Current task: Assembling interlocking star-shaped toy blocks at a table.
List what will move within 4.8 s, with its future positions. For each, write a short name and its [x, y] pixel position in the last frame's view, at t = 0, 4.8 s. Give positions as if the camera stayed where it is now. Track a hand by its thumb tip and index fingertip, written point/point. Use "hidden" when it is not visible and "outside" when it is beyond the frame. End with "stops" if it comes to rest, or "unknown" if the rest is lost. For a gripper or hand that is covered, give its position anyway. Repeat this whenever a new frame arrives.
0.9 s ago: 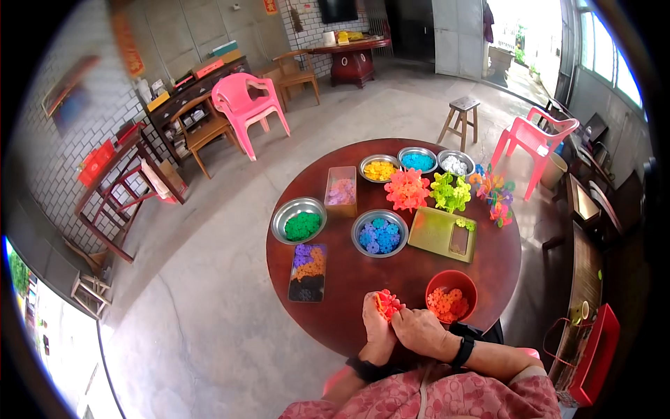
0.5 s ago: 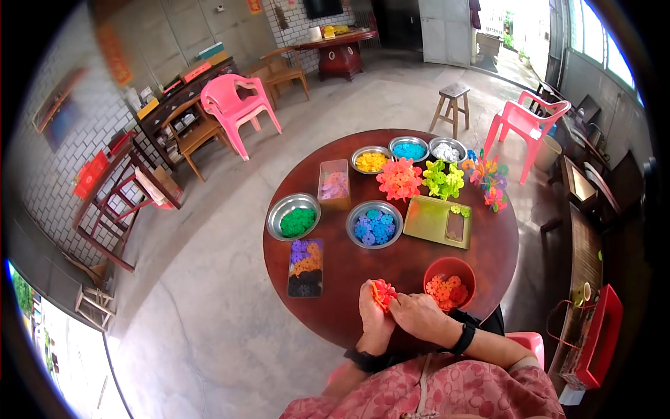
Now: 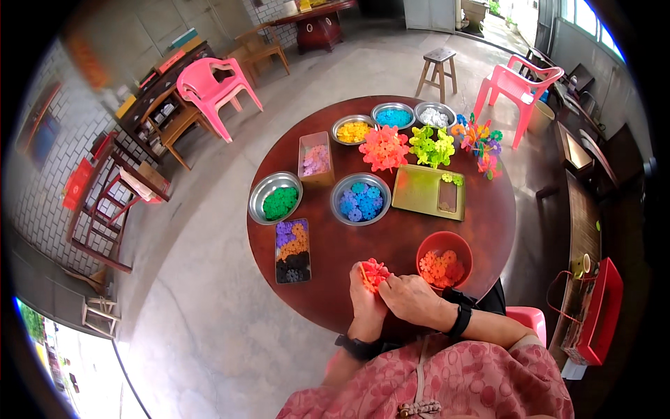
left hand: [353, 262]/[370, 261] [394, 331]/[399, 325]

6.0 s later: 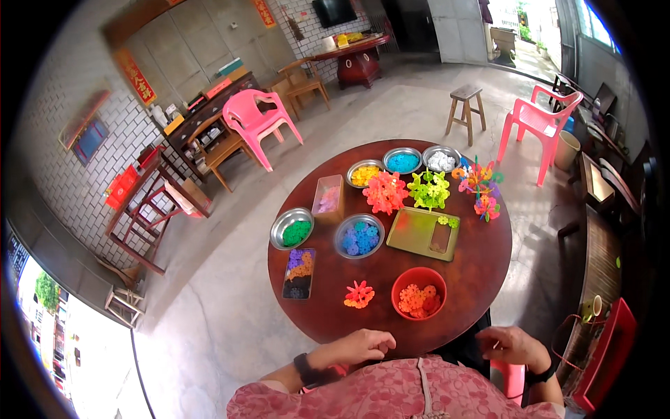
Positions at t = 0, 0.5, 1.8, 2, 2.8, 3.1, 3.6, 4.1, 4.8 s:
red bowl of orange pieces: [419, 294] [419, 294] [419, 294] [419, 294] [419, 294] [419, 294] [420, 290] [404, 310] [394, 323]
left hand: [383, 353]/[390, 345] [376, 372]/[373, 369] [387, 379]/[382, 379] [408, 375]/[403, 377] [372, 290]/[377, 285] [368, 281]/[372, 275] [391, 288]/[392, 280] [375, 280]/[376, 276] [373, 285]/[366, 273]
right hand: [485, 356]/[480, 336] [428, 364]/[420, 364] [405, 379]/[397, 377] [426, 380]/[420, 377] [449, 311]/[452, 303] [444, 288]/[443, 277] [445, 286]/[442, 266] [433, 302]/[432, 285] [447, 285]/[453, 265]

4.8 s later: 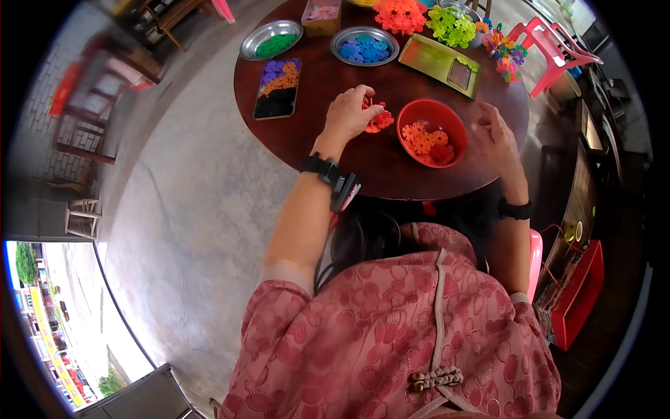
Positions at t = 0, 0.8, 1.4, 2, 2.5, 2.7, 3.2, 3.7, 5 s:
red and orange block assembly: [377, 117] [372, 121] [372, 121] [373, 122] [370, 97] [394, 81] [511, 224] [609, 199] [482, 413]
orange star-shaped piece: hidden hidden hidden hidden hidden hidden [493, 190] [543, 116] [424, 249]
left hand: [380, 106]/[369, 93] [366, 102]/[358, 97] [368, 107]/[356, 105] [377, 111]/[357, 109] [361, 102]/[357, 91] [372, 82]/[374, 67] [447, 149]/[465, 117] [443, 78]/outside [327, 157]/[405, 41]
right hand: [475, 123]/[482, 103] [514, 143]/[506, 143] [517, 157]/[515, 157] [424, 142]/[413, 133] [413, 142]/[407, 136] [417, 131]/[415, 126] [506, 194]/[485, 181] [555, 130]/[517, 84] [424, 245]/[442, 237]

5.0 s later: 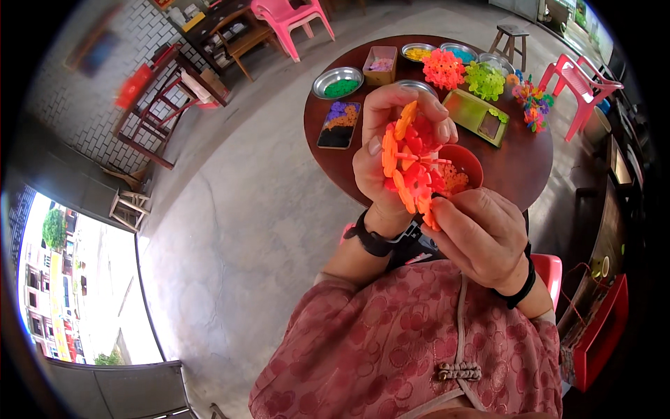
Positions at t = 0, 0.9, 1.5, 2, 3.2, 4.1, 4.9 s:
red and orange block assembly: [412, 166] [449, 149] [432, 128] [417, 109] [434, 127] [446, 139] [456, 140]
orange star-shaped piece: [430, 215] [459, 170] [446, 151] hidden hidden hidden hidden
orange star-shaped piece: hidden hidden hidden hidden [479, 164] [461, 169] [471, 151]
left hand: [371, 139]/[407, 89] [434, 106]/[446, 88] [418, 89]/[425, 74] [382, 79]/[413, 71] [405, 93]/[420, 70] [430, 101]/[443, 95] [445, 99]/[454, 94]
right hand: [433, 218]/[438, 199] [458, 180]/[472, 176] [461, 147]/[462, 143] [449, 173]/[445, 171] [485, 161]/[489, 153] [463, 175]/[474, 172] [476, 157]/[486, 158]

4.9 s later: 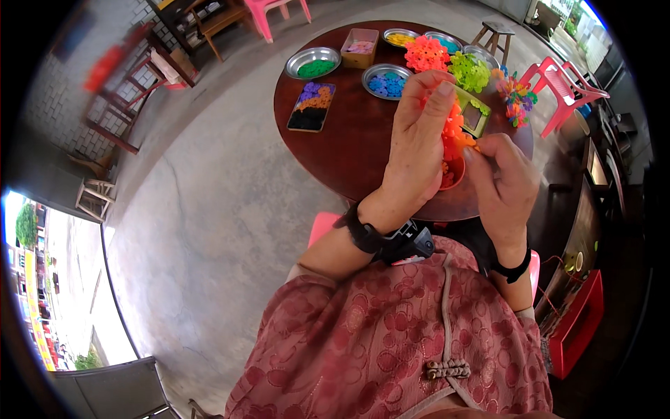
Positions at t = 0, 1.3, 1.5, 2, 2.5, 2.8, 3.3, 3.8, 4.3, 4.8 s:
red and orange block assembly: [451, 128] [459, 114] [455, 119] [424, 83] [434, 91] [441, 90] [439, 82] [446, 86] [468, 108] [469, 114]
left hand: [444, 82]/[452, 79] [472, 132]/[474, 89] [455, 126]/[477, 85] [452, 93]/[438, 44] [432, 93]/[413, 40] [417, 90]/[410, 39] [392, 65]/[405, 33] [408, 75]/[407, 35] [468, 105]/[447, 54] [479, 123]/[461, 68]
right hand: [470, 148]/[481, 149] [476, 117]/[473, 123] [473, 113]/[470, 120] [459, 116]/[456, 118] [428, 169]/[429, 172] [425, 172]/[430, 170] [423, 173]/[429, 175] [426, 166]/[430, 165] [499, 141]/[507, 136] [490, 144]/[500, 140]

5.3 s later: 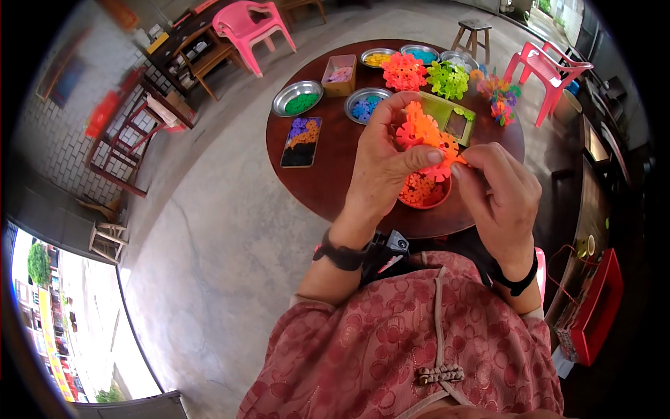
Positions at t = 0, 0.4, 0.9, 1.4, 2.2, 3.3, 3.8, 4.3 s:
red and orange block assembly: [426, 141] [430, 144] [422, 154] [435, 143] [412, 132] [388, 109] [392, 99] [392, 120]
orange star-shaped piece: [454, 158] [456, 154] [440, 175] hidden hidden hidden hidden hidden
left hand: [445, 145]/[414, 90] [444, 137]/[424, 103] [437, 132]/[430, 110] [402, 114]/[419, 103] [357, 98]/[392, 83] [330, 95]/[366, 71] [356, 98]/[372, 75] [336, 104]/[376, 85]
right hand: [459, 165]/[469, 158] [460, 161]/[469, 155] [448, 179]/[456, 175] [434, 191]/[447, 171] [550, 384]/[554, 358] [420, 174]/[416, 172] [415, 172]/[418, 168] [472, 146]/[474, 123]

